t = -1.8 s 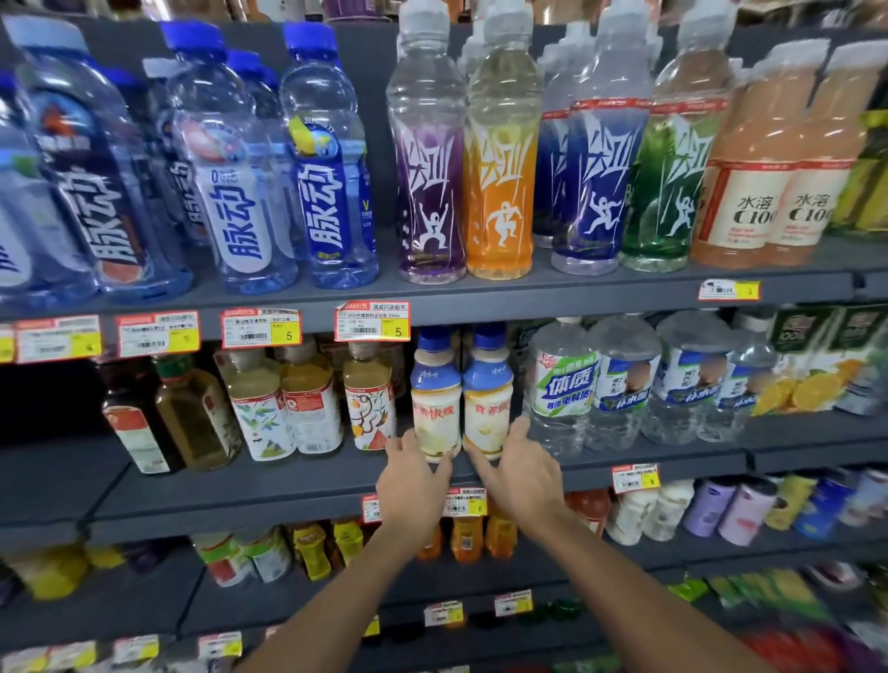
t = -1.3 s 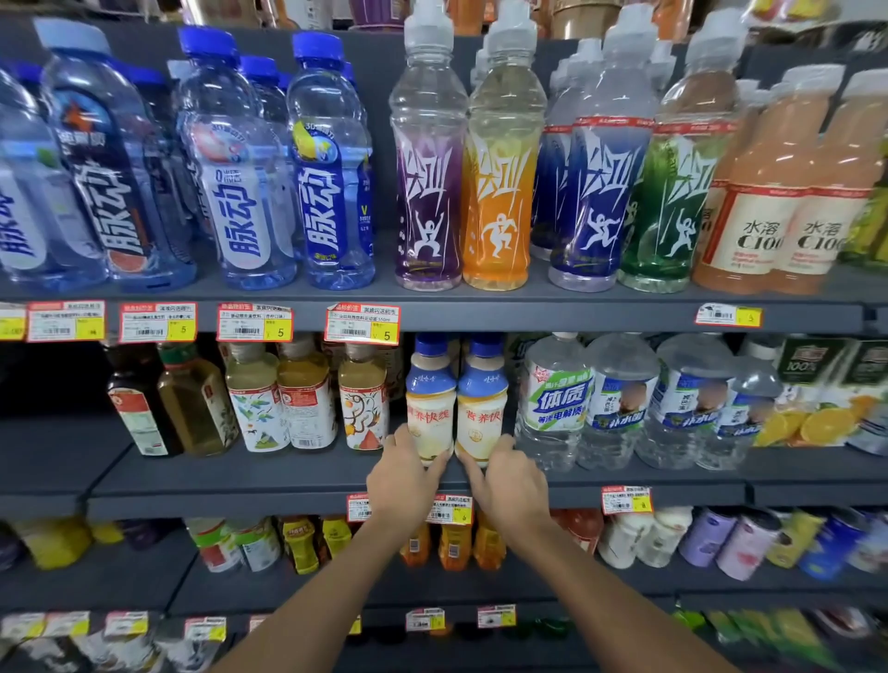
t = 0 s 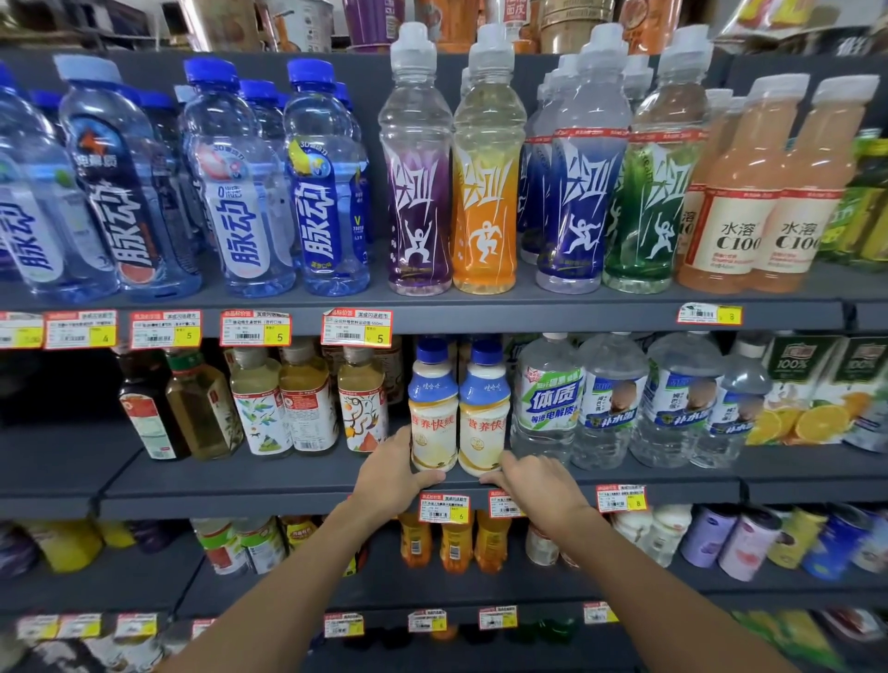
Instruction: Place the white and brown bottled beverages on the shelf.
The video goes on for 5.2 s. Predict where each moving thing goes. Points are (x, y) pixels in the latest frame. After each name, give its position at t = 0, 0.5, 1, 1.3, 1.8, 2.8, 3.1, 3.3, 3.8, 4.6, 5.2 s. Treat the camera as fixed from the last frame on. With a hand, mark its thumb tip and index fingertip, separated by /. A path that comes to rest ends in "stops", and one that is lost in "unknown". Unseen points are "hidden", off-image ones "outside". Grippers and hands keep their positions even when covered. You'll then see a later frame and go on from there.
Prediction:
tea bottle with tiger label: (308, 400) (308, 400) (308, 400) (308, 400) (308, 400) (308, 400) (308, 400) (306, 401) (315, 401) (310, 417) (319, 416)
left hand: (445, 473)/(420, 432) (446, 472)/(423, 431) (445, 471)/(424, 430) (444, 469)/(422, 430) (422, 465)/(400, 430) (308, 445)/(297, 446) (303, 441)/(292, 446) (316, 441)/(300, 461) (338, 435)/(309, 456) (320, 464)/(298, 459) (310, 459)/(299, 451)
right hand: (490, 479)/(503, 458) (482, 473)/(507, 456) (488, 475)/(505, 461) (513, 500)/(510, 480) (483, 488)/(517, 485) (337, 446)/(382, 450) (341, 433)/(384, 438) (346, 441)/(387, 443) (355, 450)/(393, 449) stops

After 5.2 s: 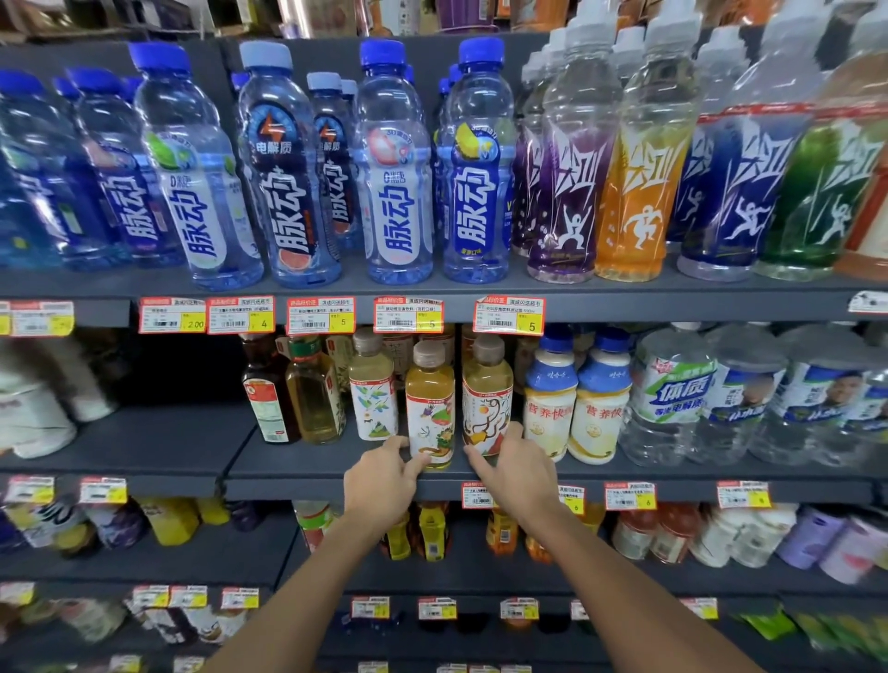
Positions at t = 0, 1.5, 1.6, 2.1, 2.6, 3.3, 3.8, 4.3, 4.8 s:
left hand: (424, 446)/(408, 438) (438, 460)/(417, 428) (436, 458)/(416, 431) (439, 463)/(417, 417) (441, 461)/(419, 423) (444, 459)/(420, 422) (434, 458)/(408, 419) (345, 442)/(327, 431) (316, 436)/(291, 431)
right hand: (471, 442)/(504, 437) (466, 465)/(487, 437) (471, 464)/(488, 437) (482, 463)/(502, 453) (485, 458)/(511, 459) (484, 457)/(510, 454) (487, 458)/(517, 461) (416, 457)/(446, 476) (353, 436)/(391, 437)

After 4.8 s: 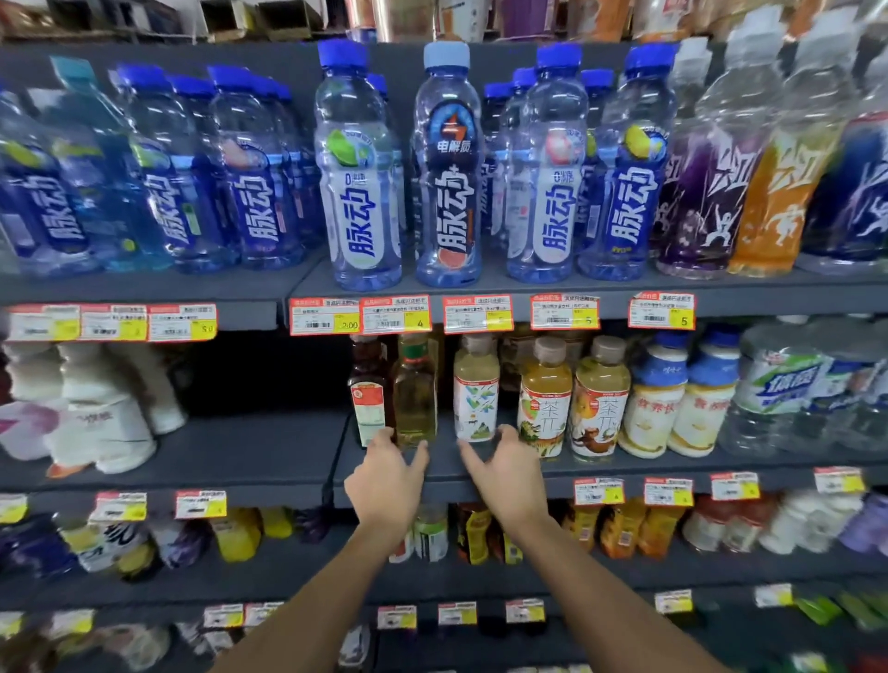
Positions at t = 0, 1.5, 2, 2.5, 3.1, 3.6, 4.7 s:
pale tea bottle with cyclist label: (476, 390) (487, 401) (487, 402) (476, 404) (470, 406) (473, 405) (478, 412)
left hand: (422, 439)/(390, 436) (442, 425)/(412, 447) (446, 431)/(415, 446) (418, 454)/(407, 432) (416, 453)/(408, 435) (412, 455)/(409, 433) (436, 461)/(408, 440)
right hand: (464, 437)/(495, 438) (470, 446)/(504, 448) (471, 445)/(504, 448) (455, 448)/(499, 450) (450, 460)/(490, 440) (448, 455)/(497, 447) (469, 466)/(501, 453)

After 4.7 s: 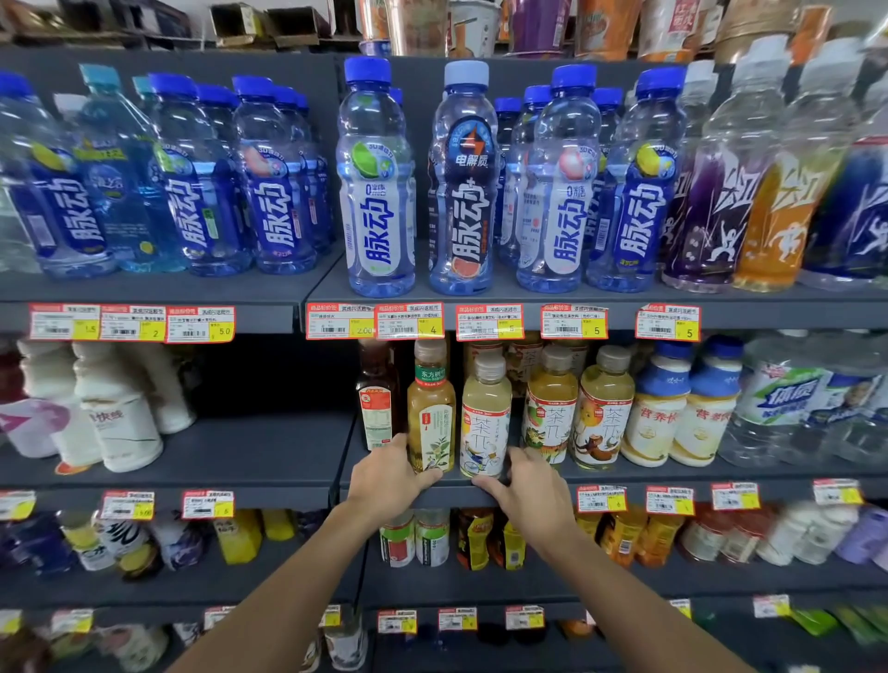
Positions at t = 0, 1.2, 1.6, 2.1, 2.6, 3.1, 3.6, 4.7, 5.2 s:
left hand: (442, 465)/(414, 444) (452, 462)/(427, 440) (452, 463)/(428, 441) (451, 464)/(427, 440) (451, 463)/(423, 442) (451, 463)/(423, 445) (394, 431)/(366, 432) (413, 443)/(369, 413) (409, 456)/(375, 413)
right hand: (475, 472)/(506, 459) (474, 462)/(514, 466) (479, 461)/(518, 470) (495, 472)/(513, 460) (496, 470)/(521, 458) (495, 469)/(522, 460) (474, 463)/(515, 478) (477, 462)/(518, 493) (478, 463)/(517, 486)

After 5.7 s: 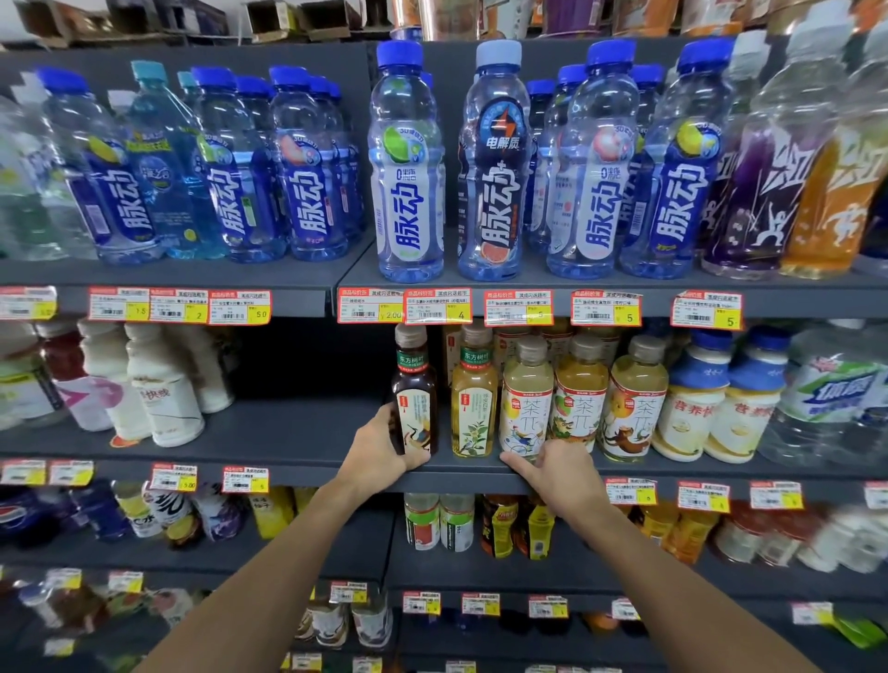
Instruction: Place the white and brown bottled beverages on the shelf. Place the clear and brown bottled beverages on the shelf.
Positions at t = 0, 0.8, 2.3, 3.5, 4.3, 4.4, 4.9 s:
left hand: (427, 457)/(408, 414) (420, 461)/(405, 420) (424, 544)/(421, 538) (423, 543)/(411, 510) (432, 562)/(409, 524) (431, 562)/(409, 529) (425, 583)/(414, 543)
right hand: (503, 451)/(543, 475) (503, 451)/(543, 477) (471, 540)/(484, 549) (447, 527)/(470, 498) (442, 557)/(461, 536) (442, 559)/(463, 538) (449, 584)/(468, 549)

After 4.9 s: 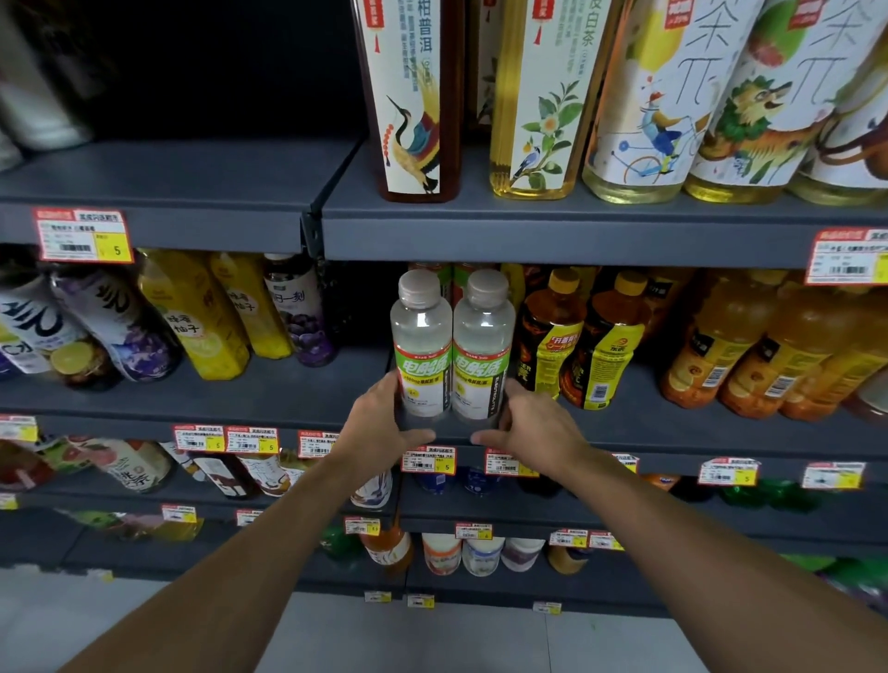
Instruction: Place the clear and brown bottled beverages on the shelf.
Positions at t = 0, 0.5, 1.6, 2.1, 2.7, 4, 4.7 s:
brown iced tea bottle with yellow cap: (551, 334) (551, 334) (551, 334) (551, 334) (551, 334) (581, 346) (579, 358)
brown iced tea bottle with yellow cap: (608, 341) (608, 341) (608, 341) (608, 341) (608, 341) (637, 353) (653, 361)
left hand: (434, 435)/(417, 384) (430, 438)/(412, 384) (428, 431)/(413, 379) (425, 430)/(410, 381) (473, 460)/(442, 450) (606, 438)/(555, 398) (584, 411)/(538, 391)
right hand: (468, 436)/(494, 394) (466, 440)/(494, 393) (471, 434)/(489, 382) (470, 434)/(489, 385) (551, 438)/(562, 419) (604, 410)/(623, 382) (613, 421)/(621, 379)

